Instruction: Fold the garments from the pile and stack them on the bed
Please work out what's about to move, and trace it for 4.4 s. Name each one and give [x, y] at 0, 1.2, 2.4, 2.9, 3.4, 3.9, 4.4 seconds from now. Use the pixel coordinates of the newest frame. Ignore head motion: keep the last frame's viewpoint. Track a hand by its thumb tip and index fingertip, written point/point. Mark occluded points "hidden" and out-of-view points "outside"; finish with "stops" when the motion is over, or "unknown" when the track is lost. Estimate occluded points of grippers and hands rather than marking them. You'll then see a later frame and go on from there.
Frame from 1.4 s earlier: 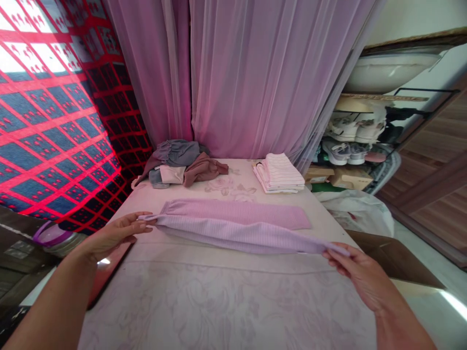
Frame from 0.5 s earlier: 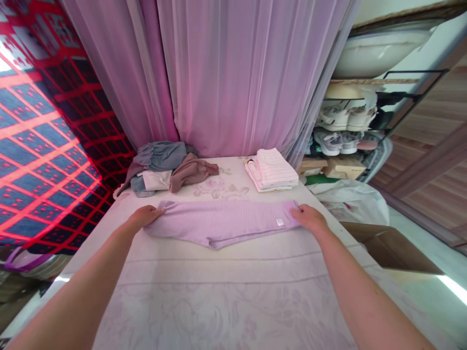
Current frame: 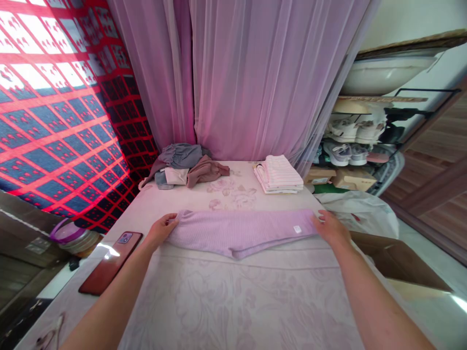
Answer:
left hand: [180, 217]/[178, 215] [171, 235]/[171, 240] [173, 226]/[169, 234] unknown
right hand: [313, 215]/[316, 212] [232, 259]/[234, 265] [243, 253]/[243, 262] [314, 229]/[317, 232] [316, 225]/[319, 227] [317, 228]/[321, 223] [242, 265]/[234, 264]

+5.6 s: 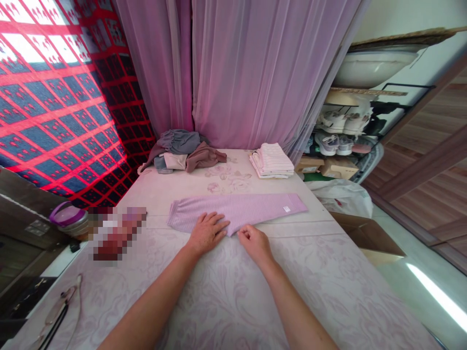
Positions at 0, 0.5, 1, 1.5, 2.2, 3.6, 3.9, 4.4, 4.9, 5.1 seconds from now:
left hand: [225, 232]/[230, 223] [232, 239]/[235, 232] [227, 225]/[228, 229] [223, 231]/[230, 225] [230, 231]/[230, 221] [235, 239]/[233, 220] [234, 237]/[231, 230] [232, 232]/[231, 233] [227, 234]/[228, 221] [227, 234]/[229, 221]
right hand: [240, 233]/[238, 234] [245, 229]/[242, 227] [240, 232]/[235, 228] [232, 236]/[230, 236] [273, 218]/[266, 215] [297, 202]/[303, 207] [299, 199]/[303, 200] [303, 202]/[302, 198] [305, 205]/[305, 205] [305, 205]/[309, 199]

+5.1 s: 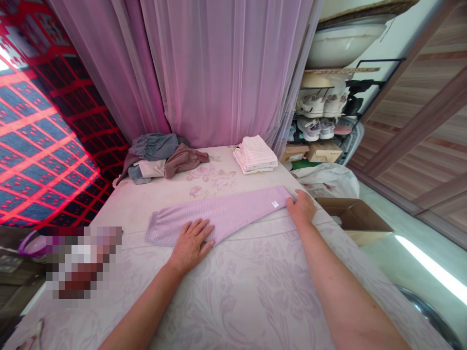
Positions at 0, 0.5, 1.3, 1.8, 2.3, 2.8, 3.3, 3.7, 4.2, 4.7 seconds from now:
left hand: [212, 242]/[214, 227] [213, 243]/[214, 226] [154, 227]/[151, 226] [157, 225]/[155, 229] [151, 228]/[151, 236] [182, 229]/[179, 216] [183, 229]/[178, 215] [159, 218]/[158, 213] [157, 211]/[156, 214] [161, 210]/[163, 207]
right hand: [292, 198]/[295, 191] [262, 203]/[265, 195] [226, 220]/[226, 211] [227, 221]/[227, 212] [228, 220]/[227, 211] [225, 220]/[225, 210] [234, 215]/[234, 209] [240, 217]/[237, 213] stops

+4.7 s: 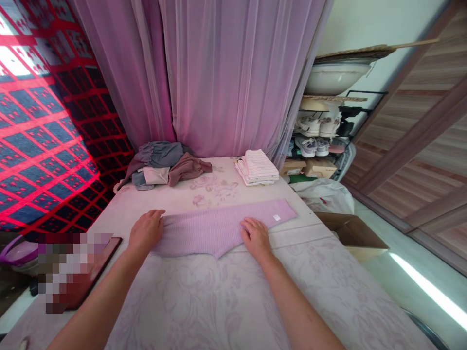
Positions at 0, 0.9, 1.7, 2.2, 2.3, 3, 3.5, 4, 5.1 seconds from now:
lilac ribbed pants: [220, 227] [220, 228] [220, 230] [223, 184] [224, 192] [222, 219] stops
left hand: [165, 218]/[166, 215] [181, 233]/[180, 220] [164, 224]/[162, 221] [148, 199]/[145, 198] [148, 210]/[146, 209] [159, 217]/[153, 213] [156, 218]/[151, 215] [183, 231]/[184, 222] [197, 246]/[196, 243]
right hand: [244, 229]/[240, 223] [284, 199]/[287, 200] [280, 204]/[282, 205] [295, 181]/[294, 177] [298, 190]/[296, 186] [261, 215]/[257, 207] [247, 224]/[247, 214] [249, 224]/[248, 215] [224, 221]/[222, 223]

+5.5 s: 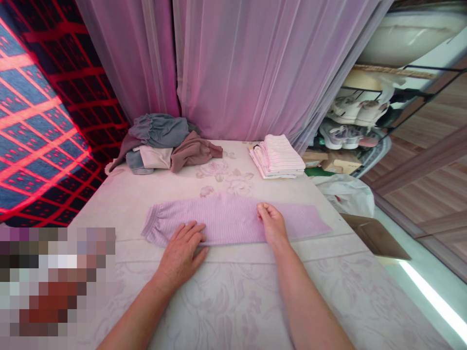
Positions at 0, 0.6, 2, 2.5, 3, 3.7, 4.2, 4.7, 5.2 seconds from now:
left hand: [204, 250]/[203, 245] [203, 247]/[202, 244] [202, 248]/[201, 245] [204, 248]/[205, 232] [208, 248]/[206, 231] [191, 237]/[191, 221] [146, 223]/[153, 216] [150, 224]/[151, 223] [150, 227]/[149, 231]
right hand: [259, 206]/[258, 209] [330, 200]/[329, 205] [253, 214]/[251, 205] [195, 201]/[195, 202] [193, 200]/[195, 197] [167, 200]/[172, 198] [176, 208]/[172, 206] [173, 219]/[170, 222] [172, 221]/[168, 222]

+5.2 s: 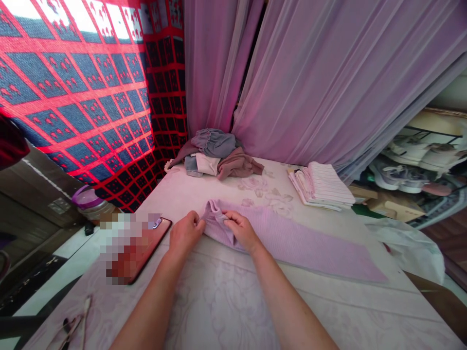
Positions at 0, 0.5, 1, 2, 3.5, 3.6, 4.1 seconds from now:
lilac ribbed pants: [279, 238] [278, 236] [275, 235] [272, 232] [279, 233] [281, 234] [283, 235]
left hand: [202, 222]/[199, 225] [202, 213]/[205, 210] [212, 226]/[219, 223] [233, 224]/[228, 207] [225, 231]/[223, 219] [212, 220]/[209, 211] [211, 222]/[203, 220]
right hand: [224, 222]/[219, 221] [209, 241]/[205, 235] [264, 206]/[261, 205] [264, 208]/[259, 202] [270, 249]/[265, 234] [276, 249]/[270, 236] [294, 257]/[290, 244]

